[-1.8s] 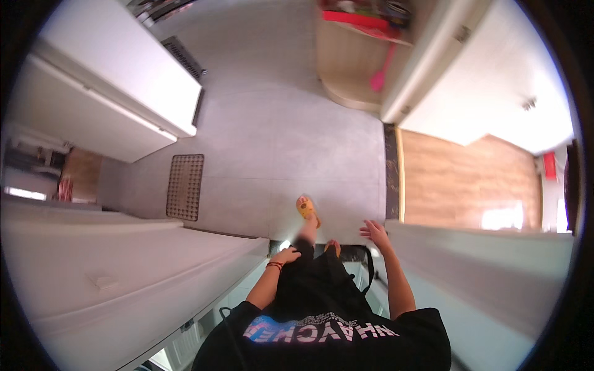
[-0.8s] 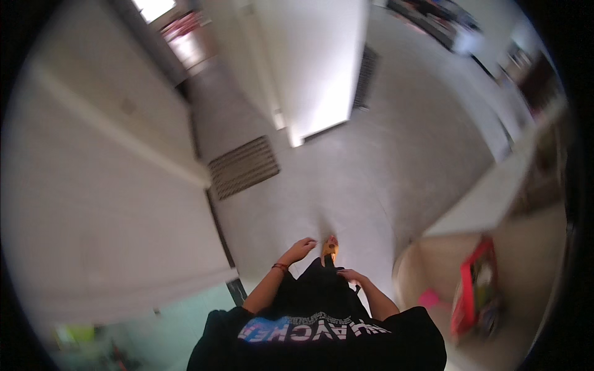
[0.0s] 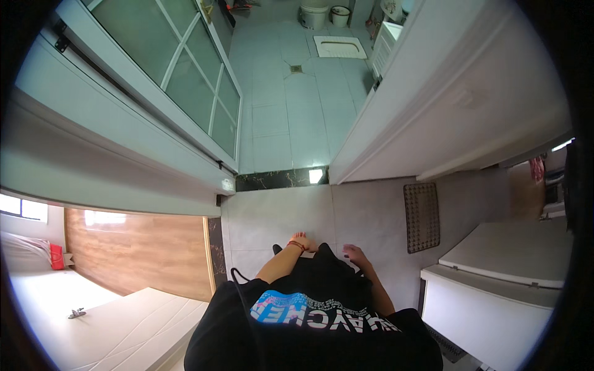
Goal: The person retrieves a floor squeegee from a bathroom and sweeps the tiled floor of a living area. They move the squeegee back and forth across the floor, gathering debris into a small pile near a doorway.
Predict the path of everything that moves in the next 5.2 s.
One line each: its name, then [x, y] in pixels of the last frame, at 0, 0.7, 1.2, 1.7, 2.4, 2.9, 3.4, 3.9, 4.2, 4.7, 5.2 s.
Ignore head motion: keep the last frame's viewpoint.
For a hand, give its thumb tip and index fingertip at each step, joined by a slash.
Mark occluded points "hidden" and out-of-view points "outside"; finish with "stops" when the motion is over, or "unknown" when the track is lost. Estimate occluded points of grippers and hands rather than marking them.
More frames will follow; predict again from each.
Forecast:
long-handled grey floor squeegee: hidden outside outside outside outside outside outside outside [263, 2] [262, 24] [249, 38]
left hand: [314, 247]/[305, 234] [297, 181]/[296, 186] [276, 140]/[274, 146] [258, 94]/[256, 101] [265, 30]/[265, 35] [245, 14]/[246, 18] [242, 3]/[242, 6] [240, 4]/[241, 6] [245, 2]/[246, 4] outside [254, 9]/[255, 10]
right hand: [344, 249]/[341, 249] [367, 170]/[361, 174] [315, 147]/[316, 152] [306, 95]/[308, 99] [273, 9]/[274, 11] outside outside outside outside outside [251, 2]/[253, 4]

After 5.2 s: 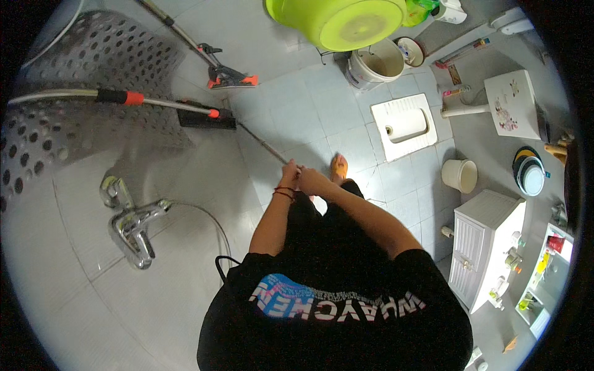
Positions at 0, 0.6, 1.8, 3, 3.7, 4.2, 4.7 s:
long-handled grey floor squeegee: [274, 152] [337, 185] [342, 280] [360, 336] [365, 362] [382, 349] [392, 346]
left hand: [296, 156]/[301, 164] [312, 181]/[309, 183] [431, 252]/[426, 251] [408, 344]/[405, 343] outside outside/[456, 368] outside
right hand: [302, 182]/[305, 176] [377, 228]/[375, 230] [352, 314]/[347, 315] [368, 342]/[366, 342] outside outside [392, 369]/outside

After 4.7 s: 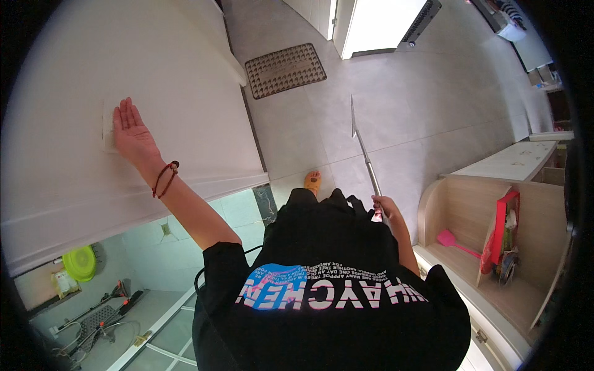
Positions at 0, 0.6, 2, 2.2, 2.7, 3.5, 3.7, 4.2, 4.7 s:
long-handled grey floor squeegee: [368, 165] [375, 185] [454, 77] [469, 65] [475, 44] [492, 28] [497, 38] [512, 49] [523, 58]
left hand: [113, 120]/[117, 107] [185, 73]/[193, 66] [398, 51]/[398, 55] [425, 33]/[425, 37] [441, 18]/[440, 21] [459, 16]/[459, 19] [466, 18]/[465, 21] [480, 32]/[479, 33] [507, 40]/[506, 41]
right hand: [371, 195]/[376, 202] [375, 206]/[374, 214] [450, 89]/[452, 91] [467, 73]/[471, 75] [475, 48]/[479, 49] [493, 28]/[491, 28] [497, 36]/[496, 36] [513, 50]/[513, 51] [523, 58]/[523, 58]

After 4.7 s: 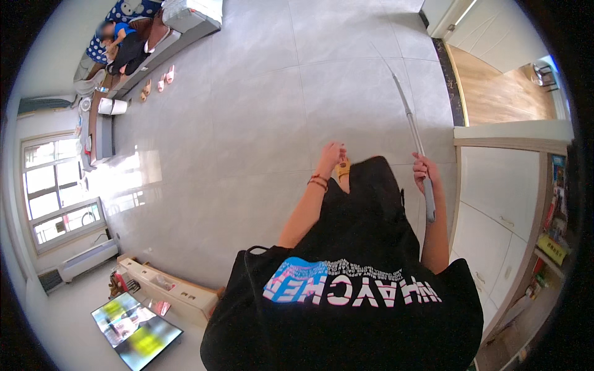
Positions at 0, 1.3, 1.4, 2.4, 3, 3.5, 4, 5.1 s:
long-handled grey floor squeegee: [412, 125] outside outside outside outside hidden hidden hidden
left hand: [341, 149]/[343, 150] outside outside outside outside unknown
right hand: [419, 154]/[421, 161] outside outside outside outside unknown

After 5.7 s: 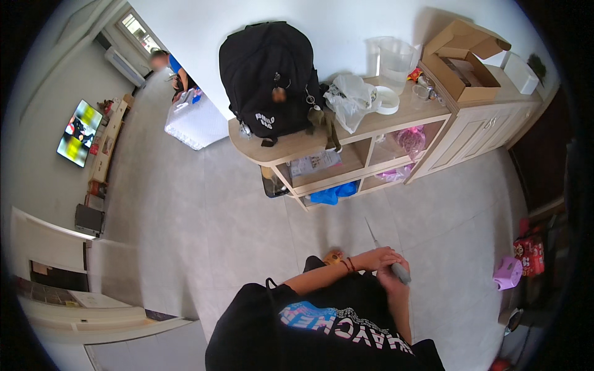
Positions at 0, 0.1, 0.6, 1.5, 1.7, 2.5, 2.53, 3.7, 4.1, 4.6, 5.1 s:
long-handled grey floor squeegee: [384, 253] [382, 252] [380, 255] [381, 252] [382, 251] [386, 252] [386, 251] [436, 267] [496, 267] [521, 209] [535, 184]
left hand: [391, 264]/[396, 263] [389, 264]/[396, 262] [380, 259]/[384, 257] [380, 256]/[382, 254] [377, 254]/[382, 252] [384, 258]/[391, 252] [384, 258]/[391, 252] [393, 263]/[401, 256] [447, 249]/[448, 245] [515, 217]/[513, 223] [531, 188]/[529, 194]
right hand: [395, 253]/[397, 253] [394, 252]/[397, 252] [396, 259]/[393, 259] [406, 269]/[401, 271] [406, 266]/[405, 269] [398, 263]/[400, 270] [398, 262]/[399, 268] [424, 279]/[421, 277] [471, 290]/[471, 286] [517, 229]/[515, 228] [538, 191]/[537, 190]

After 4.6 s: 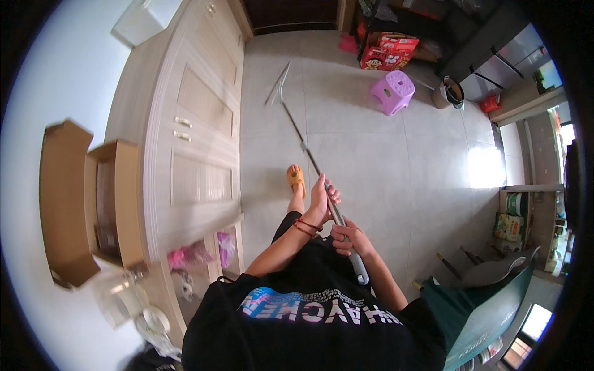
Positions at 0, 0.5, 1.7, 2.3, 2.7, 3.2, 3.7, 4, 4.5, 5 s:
long-handled grey floor squeegee: [314, 164] [294, 65] [276, 1] [296, 12] [285, 5] [296, 1] [304, 6] outside [324, 11] [337, 12]
left hand: [322, 174]/[329, 184] [297, 74]/[305, 82] [249, 6]/[254, 10] [260, 11]/[263, 14] [265, 21]/[267, 25] [268, 14]/[270, 17] [266, 23]/[268, 26] [269, 16]/[270, 20] stops
right hand: [336, 227]/[334, 222] [305, 81]/[303, 82] [280, 7]/[282, 9] [311, 16]/[310, 17] [294, 9]/[293, 9] [307, 5]/[304, 4] [318, 6]/[317, 9] [323, 3]/[323, 3] [338, 12]/[338, 16] [350, 18]/[350, 21]

